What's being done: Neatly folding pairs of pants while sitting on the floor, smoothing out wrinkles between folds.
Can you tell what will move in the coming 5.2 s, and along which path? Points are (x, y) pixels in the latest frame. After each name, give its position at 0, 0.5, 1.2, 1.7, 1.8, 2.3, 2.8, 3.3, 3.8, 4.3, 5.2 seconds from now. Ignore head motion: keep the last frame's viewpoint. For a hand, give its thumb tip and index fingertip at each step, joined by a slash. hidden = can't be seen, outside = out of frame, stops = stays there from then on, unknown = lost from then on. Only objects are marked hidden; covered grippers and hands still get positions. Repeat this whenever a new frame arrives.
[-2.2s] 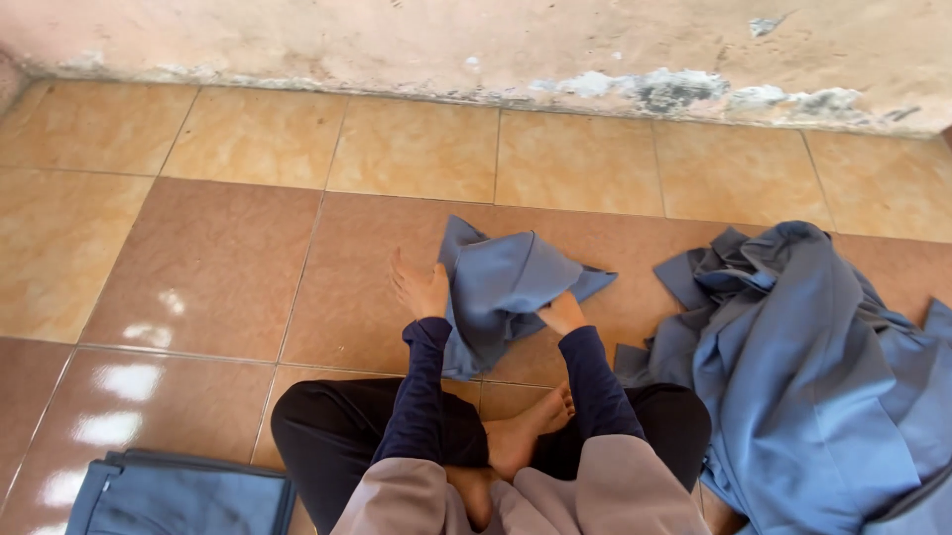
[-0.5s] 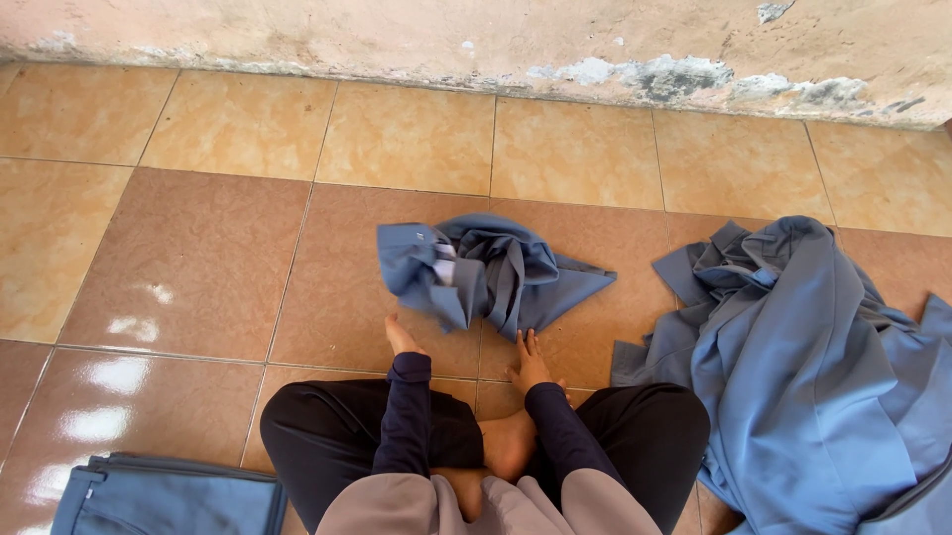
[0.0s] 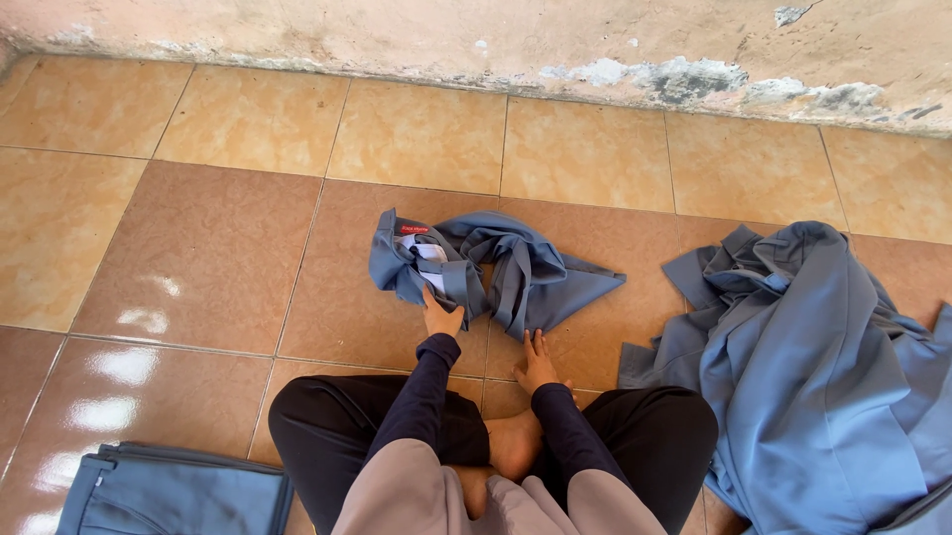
blue-gray pants: (483, 270) (513, 277) (554, 304) (562, 268) (557, 273) (525, 288) (516, 302) (493, 274) (480, 282) (539, 262) (502, 280)
left hand: (459, 305)/(423, 284) (540, 330)/(517, 303) (483, 288)/(479, 284) (456, 272)/(454, 254) (455, 272)/(453, 256) (506, 287)/(495, 261) (487, 284)/(484, 276) (458, 267)/(445, 270) (413, 261)/(396, 276) (323, 268)/(310, 271) (514, 341)/(501, 306)
right hand: (513, 370)/(526, 329) (511, 351)/(518, 327) (619, 320)/(631, 300) (653, 254)/(652, 261) (636, 251)/(636, 273) (505, 296)/(506, 265) (502, 340)/(522, 298) (506, 343)/(505, 331) (505, 321)/(511, 314) (681, 278)/(694, 261) (568, 329)/(567, 324)

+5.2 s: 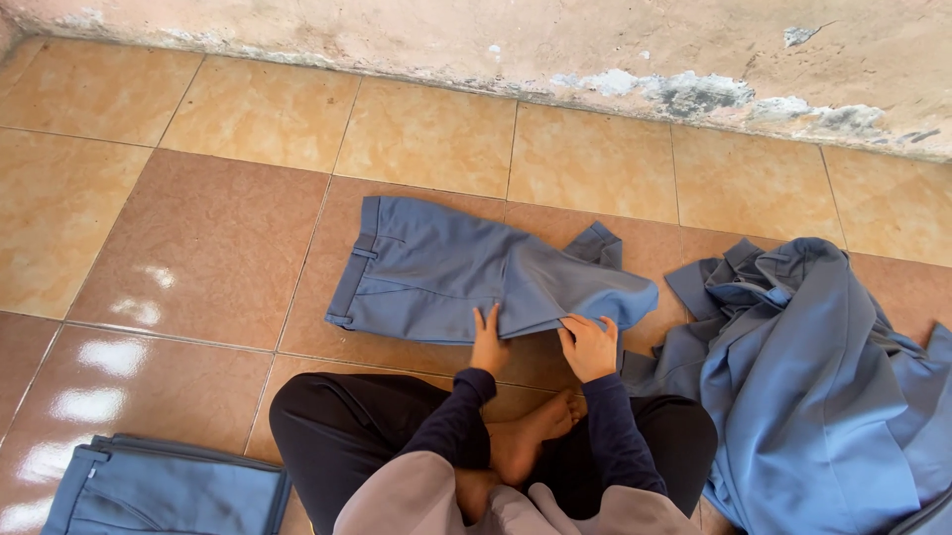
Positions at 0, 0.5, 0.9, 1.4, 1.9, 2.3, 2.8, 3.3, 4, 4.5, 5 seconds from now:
blue-gray pants: (498, 278) (490, 291) (455, 284) (432, 299) (407, 205) (439, 267) (436, 271) (397, 275) (382, 281) (413, 284) (393, 281)
left hand: (508, 339)/(496, 303) (433, 281)/(446, 239) (362, 250)/(369, 218) (344, 268)/(307, 251) (371, 171)/(290, 116) (345, 324)/(297, 305) (442, 331)/(433, 322) (352, 320)/(346, 320) (397, 339)/(379, 310) (402, 331)/(384, 310) (413, 314)/(412, 306)
right hand: (562, 328)/(561, 323) (556, 352)/(560, 347) (632, 321)/(640, 317) (634, 352)/(627, 336) (723, 270)/(722, 245) (600, 333)/(603, 319) (606, 336)/(617, 325) (591, 341)/(598, 329) (606, 341)/(617, 338) (657, 340)/(675, 344) (586, 343)/(593, 336)

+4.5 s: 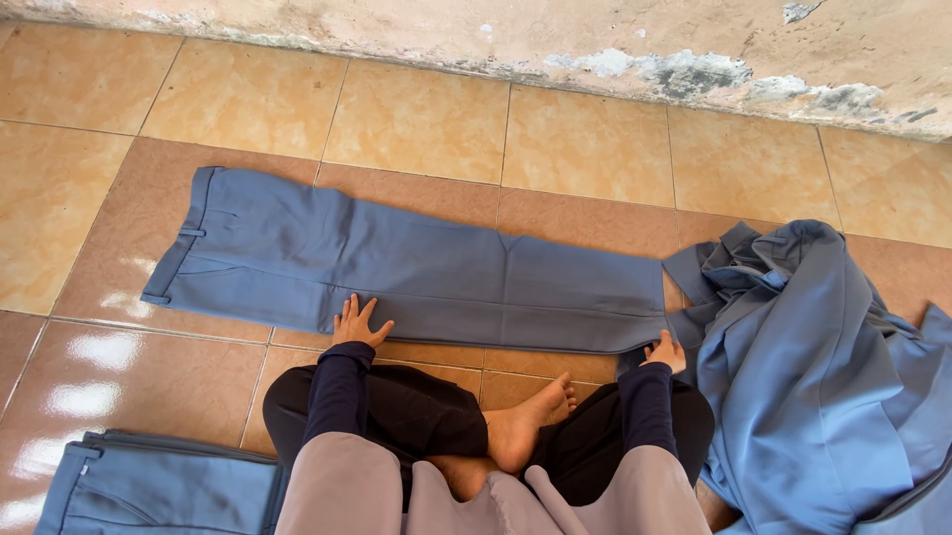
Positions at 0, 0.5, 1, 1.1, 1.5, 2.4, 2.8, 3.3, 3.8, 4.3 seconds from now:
blue-gray pants: (405, 272) (384, 270) (380, 270) (379, 270) (373, 270) (339, 269) (327, 266) (327, 266) (410, 272) (510, 288)
left hand: (394, 320)/(375, 298) (405, 302)/(404, 295) (552, 315)/(542, 327) (560, 317)/(549, 329) (517, 312)/(510, 311) (374, 287)/(372, 286) (340, 299)/(304, 295) (388, 315)/(357, 296) (404, 314)/(384, 289) (406, 316)/(385, 291)
right hand: (651, 325)/(669, 329) (580, 329)/(587, 322) (563, 333)/(568, 328) (555, 336)/(559, 331) (554, 340)/(569, 323) (510, 338)/(519, 325) (495, 336)/(502, 331) (489, 329)/(497, 327) (577, 321)/(585, 321) (692, 330)/(700, 333)

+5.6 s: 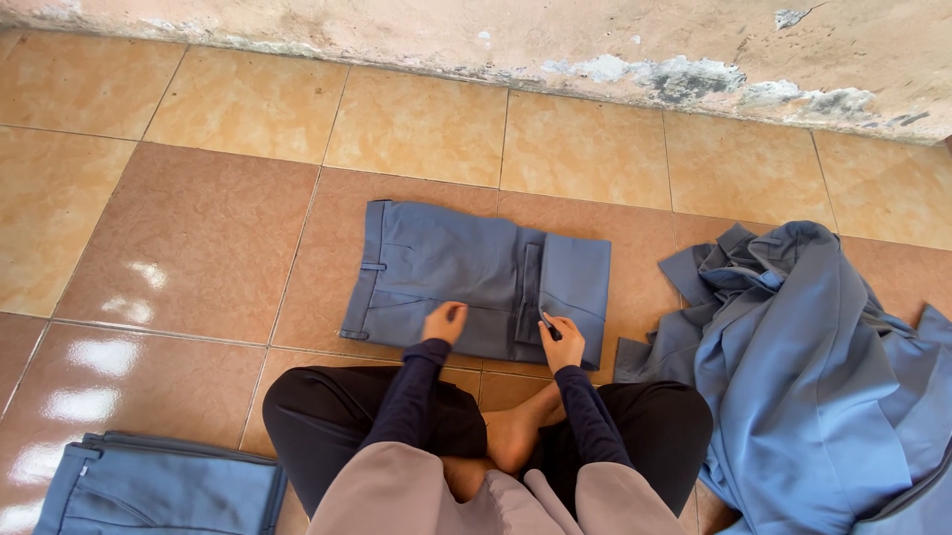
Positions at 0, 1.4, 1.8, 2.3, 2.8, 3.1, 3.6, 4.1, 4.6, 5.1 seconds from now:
blue-gray pants: (479, 282) (437, 283) (438, 286) (463, 276) (470, 284) (477, 280) stops
left hand: (465, 307)/(465, 305) (364, 295)/(329, 290) (475, 350)/(438, 315) (442, 332)/(442, 288) (480, 379)/(471, 347) (465, 363)/(461, 337) (430, 324)/(413, 301) (438, 317)/(414, 306) (440, 327)/(425, 323) (432, 329)/(414, 326)
right hand: (541, 322)/(544, 313) (528, 349)/(539, 322) (517, 363)/(501, 327) (472, 364)/(479, 363) (538, 337)/(537, 308) (531, 342)/(550, 317) (520, 348)/(546, 330) (525, 331)/(539, 328) (519, 337)/(531, 328) (517, 341)/(528, 332)

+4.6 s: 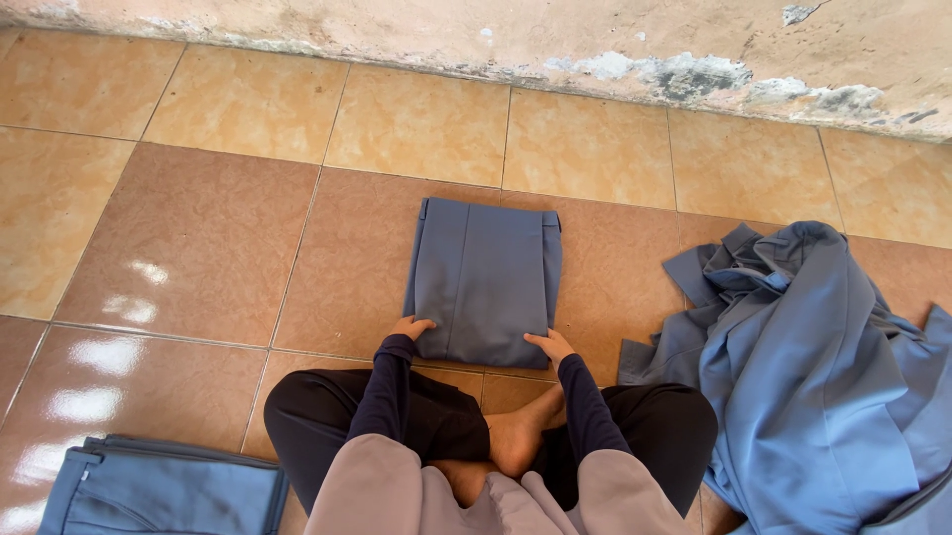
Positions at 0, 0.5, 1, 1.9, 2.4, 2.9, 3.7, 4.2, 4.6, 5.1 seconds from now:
blue-gray pants: (483, 282) (480, 283) (483, 283) (483, 288) (481, 286) (481, 283) (480, 280) (486, 280) (570, 249) (553, 289)
left hand: (440, 325)/(425, 320) (432, 326)/(414, 323) (431, 325)/(414, 320) (434, 307)/(414, 303) (424, 303)/(412, 304) (431, 334)/(411, 326) (437, 320)/(426, 307) (472, 324)/(436, 308) (559, 307)/(537, 283) (493, 293)/(479, 302)
right hand: (519, 334)/(531, 325) (517, 338)/(528, 329) (522, 336)/(532, 330) (519, 320)/(540, 312) (525, 316)/(531, 317) (517, 343)/(528, 335) (522, 323)/(550, 318) (534, 307)/(551, 295) (572, 268)/(576, 254) (483, 328)/(486, 302)

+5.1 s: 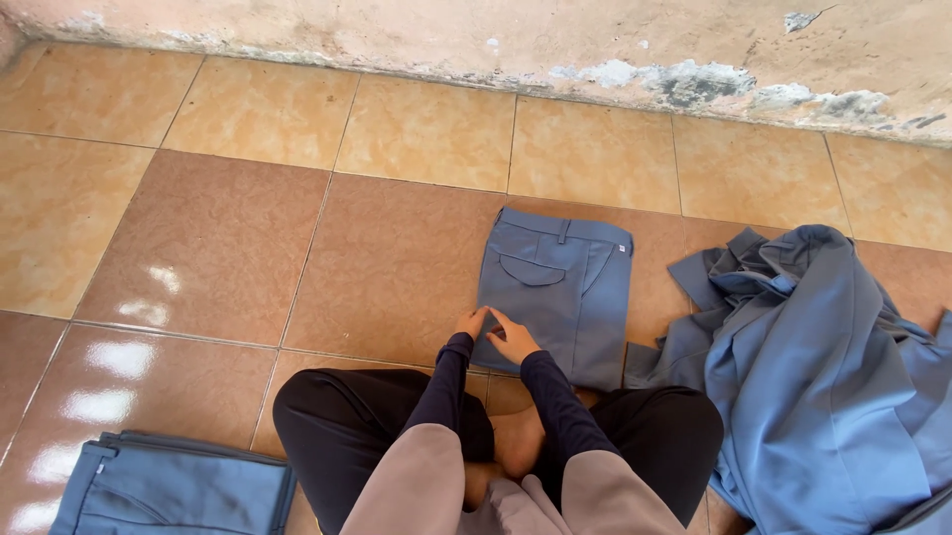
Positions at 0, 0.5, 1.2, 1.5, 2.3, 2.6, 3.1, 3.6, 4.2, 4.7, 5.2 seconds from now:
blue-gray pants: (555, 296) (497, 294) (471, 289) (486, 288) stops
left hand: (495, 300)/(482, 309) (429, 315)/(418, 313) (418, 320)/(402, 309) (427, 316)/(415, 302) (433, 321)/(414, 321) (428, 318)/(411, 324) (418, 298)/(407, 303) (430, 321)/(410, 323) (430, 341)/(409, 339) (432, 346)/(409, 338) (437, 340)/(411, 330)
right hand: (485, 335)/(488, 309) (563, 337)/(592, 325) (529, 321)/(541, 310) (545, 322)/(554, 314) (521, 334)/(535, 329) (529, 336)/(540, 332) (551, 310)/(560, 308) (532, 327)/(550, 319) (529, 342)/(545, 334) (526, 349)/(536, 341) (528, 345)/(541, 342)

